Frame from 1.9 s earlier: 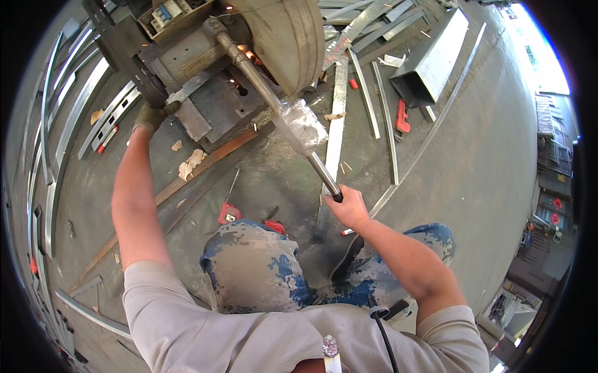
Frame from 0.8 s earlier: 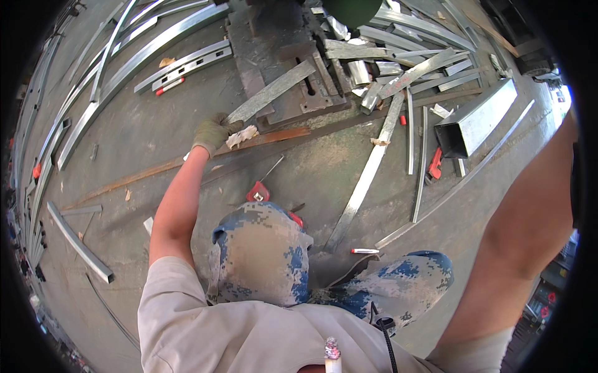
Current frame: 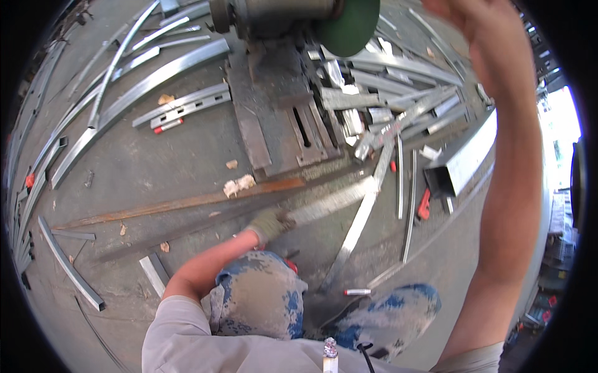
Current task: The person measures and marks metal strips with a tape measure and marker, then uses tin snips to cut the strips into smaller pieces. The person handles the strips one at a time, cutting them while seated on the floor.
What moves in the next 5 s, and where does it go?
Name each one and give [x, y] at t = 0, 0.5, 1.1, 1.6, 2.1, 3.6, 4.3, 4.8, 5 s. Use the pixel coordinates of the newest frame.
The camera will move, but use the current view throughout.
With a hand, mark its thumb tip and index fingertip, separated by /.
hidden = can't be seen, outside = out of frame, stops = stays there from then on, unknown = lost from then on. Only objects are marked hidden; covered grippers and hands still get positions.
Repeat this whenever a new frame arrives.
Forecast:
shorter flat galvanized metal strip: [329, 203] [337, 219] [337, 219] [337, 219] [337, 219] [337, 219] [345, 221] [361, 265] [375, 275]
longer flat galvanized metal strip: [365, 210] [365, 210] [365, 210] [365, 210] [365, 210] [365, 210] [355, 229] [380, 250] [402, 260]
red tape measure with wrist strap: [291, 266] hidden hidden hidden hidden [287, 268] [282, 259] [308, 247] [349, 258]
left hand: [293, 228]/[288, 215] [298, 180]/[294, 163] [293, 170]/[293, 162] [286, 173]/[293, 164] [288, 165]/[286, 159] [275, 269]/[291, 255] [274, 248]/[274, 238] [280, 231]/[295, 243] [326, 266]/[320, 251]

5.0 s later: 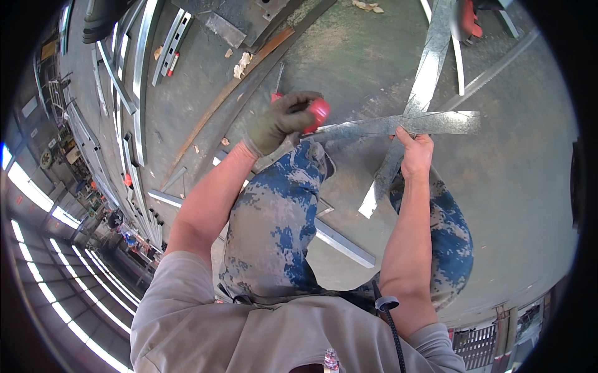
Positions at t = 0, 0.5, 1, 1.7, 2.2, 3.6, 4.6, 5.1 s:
shorter flat galvanized metal strip: [392, 125] [475, 207] [508, 298] [449, 339] [400, 291] [461, 308] [460, 314] [467, 299]
longer flat galvanized metal strip: [418, 104] [519, 209] [534, 326] [471, 355] [429, 309] [474, 318] [476, 320] [480, 308]
red tape measure with wrist strap: [315, 113] [372, 200] [473, 351] hidden hidden [508, 361] [500, 359] [498, 359]
left hand: [313, 123]/[320, 102] [373, 228]/[388, 153] [475, 366]/[485, 326] unknown
right hand: [397, 129]/[399, 123] [458, 208]/[456, 204] [508, 326]/[515, 316] [454, 363]/[457, 360] [408, 336]/[409, 333] [463, 343]/[463, 341] [467, 348]/[468, 346] [471, 337]/[473, 334]

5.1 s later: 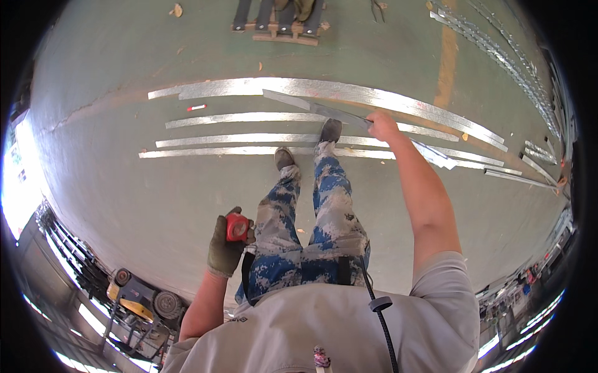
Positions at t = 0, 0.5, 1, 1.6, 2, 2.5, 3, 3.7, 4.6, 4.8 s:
shorter flat galvanized metal strip: [364, 123] [353, 123] [353, 123] [353, 123] [353, 123] [353, 123] [353, 123] [367, 145] [400, 146] [399, 149]
longer flat galvanized metal strip: [341, 116] [349, 111] [349, 111] [349, 111] [349, 111] [349, 111] [349, 111] [349, 111] [375, 127] [378, 128]
red tape measure with wrist strap: [237, 228] [263, 209] [349, 211] [469, 220] [501, 136] [456, 157] [423, 119] [440, 162] [455, 169] [461, 170]
small wooden folding stool with strap seat: [278, 19] [278, 19] [278, 19] [278, 19] [278, 19] [278, 19] [311, 23] [359, 45] stops
left hand: [217, 219]/[239, 211] [248, 192]/[266, 190] [379, 200]/[368, 190] [514, 238]/[488, 228] [540, 164]/[513, 166] [493, 196]/[465, 190] [453, 157]/[428, 150] [464, 203]/[438, 192] [470, 217]/[444, 206] [471, 218]/[446, 206]
right hand: [373, 130]/[366, 122] [349, 177]/[350, 174] [363, 210]/[360, 208] [371, 244]/[368, 241] [372, 198]/[366, 191] [328, 105]/[321, 108] [342, 21]/[331, 27] [369, 133]/[359, 142] [368, 116]/[366, 129] [368, 118]/[365, 131]

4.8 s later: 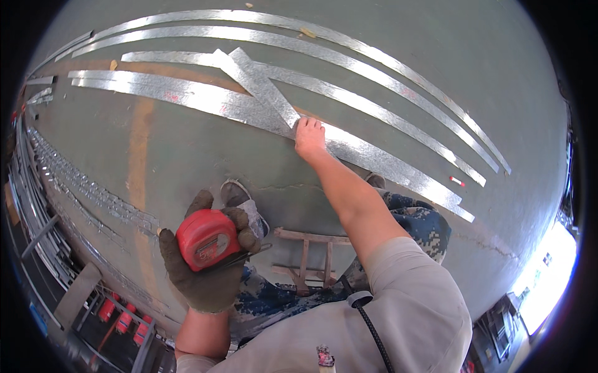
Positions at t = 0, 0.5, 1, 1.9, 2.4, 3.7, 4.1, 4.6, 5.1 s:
shorter flat galvanized metal strip: [260, 91] [265, 91] [276, 101] [312, 147] [312, 147] hidden hidden hidden hidden
longer flat galvanized metal strip: [285, 110] [279, 108] [276, 125] [297, 157] stops
red tape measure with wrist strap: [207, 240] [211, 240] [207, 235] [236, 208] [265, 193] [256, 158] stops
red and white marker: [457, 182] [457, 182] [457, 182] [451, 179] [448, 177] [432, 126] [292, 228] [443, 192] [404, 254]
left hand: [158, 233]/[203, 192] [161, 232]/[207, 191] [163, 227]/[207, 184] [207, 199]/[243, 164] [282, 189]/[261, 178] [212, 271]/[201, 247] [223, 255]/[227, 245] [181, 263]/[181, 254] [284, 319]/[283, 293]
right hand: [301, 140]/[305, 123] [299, 139]/[302, 120] [282, 154]/[289, 132] [443, 141]/[441, 143] [447, 167]/[448, 168] [423, 176]/[426, 158] [298, 262]/[290, 242] [441, 234]/[439, 212] [405, 275]/[404, 266]

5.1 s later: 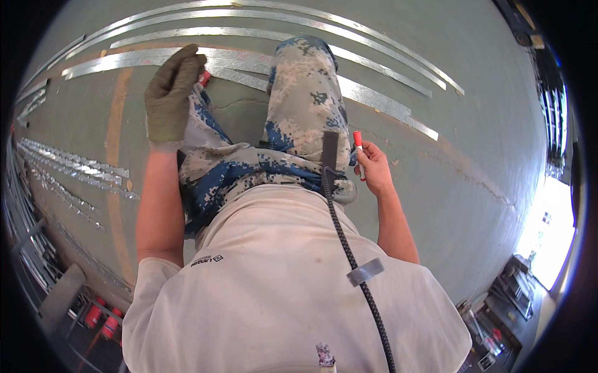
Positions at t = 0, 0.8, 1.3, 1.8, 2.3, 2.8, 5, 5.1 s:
red and white marker: [359, 151] [347, 139] hidden hidden hidden hidden hidden hidden
left hand: [188, 64]/[191, 51] [213, 70]/[218, 63] [216, 71]/[221, 66] [288, 93]/[290, 83] [347, 145]/[345, 136] [359, 143]/[363, 134] [350, 127]/[354, 121] [352, 126]/[356, 121]
right hand: [356, 149]/[353, 144] [355, 145]/[348, 134] [339, 134]/[332, 121] [346, 134]/[344, 126] [351, 152]/[345, 145] [353, 144]/[351, 147] [352, 142]/[345, 135] [352, 142]/[345, 133]

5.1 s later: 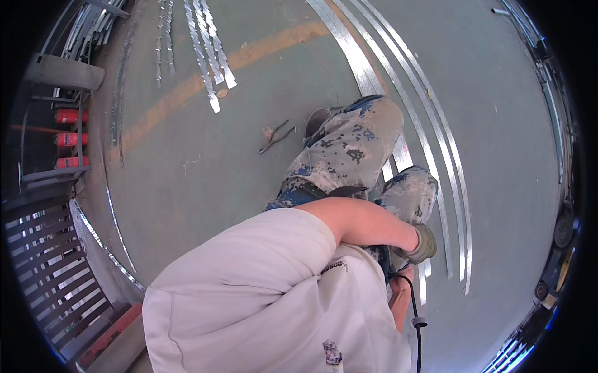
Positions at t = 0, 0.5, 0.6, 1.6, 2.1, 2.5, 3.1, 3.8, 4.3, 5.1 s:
small wooden folding stool with strap seat: hidden hidden hidden hidden hidden hidden [360, 186] [360, 186] [360, 186] [328, 220]
left hand: [412, 256]/[414, 254] [421, 255]/[421, 253] [422, 258]/[425, 254] [428, 240]/[433, 234] [444, 220]/[452, 210] [406, 132]/[408, 105] [233, 205]/[230, 206] [207, 230]/[202, 233] [226, 227]/[221, 230] [388, 111]/[383, 108]
right hand: [395, 261]/[397, 251] [400, 249]/[399, 244] [397, 252]/[395, 247] [383, 234]/[383, 232] [413, 242]/[408, 236] [430, 138]/[428, 133] [386, 168]/[387, 165] [368, 207]/[365, 209] [359, 214]/[357, 218] [311, 238]/[319, 223]

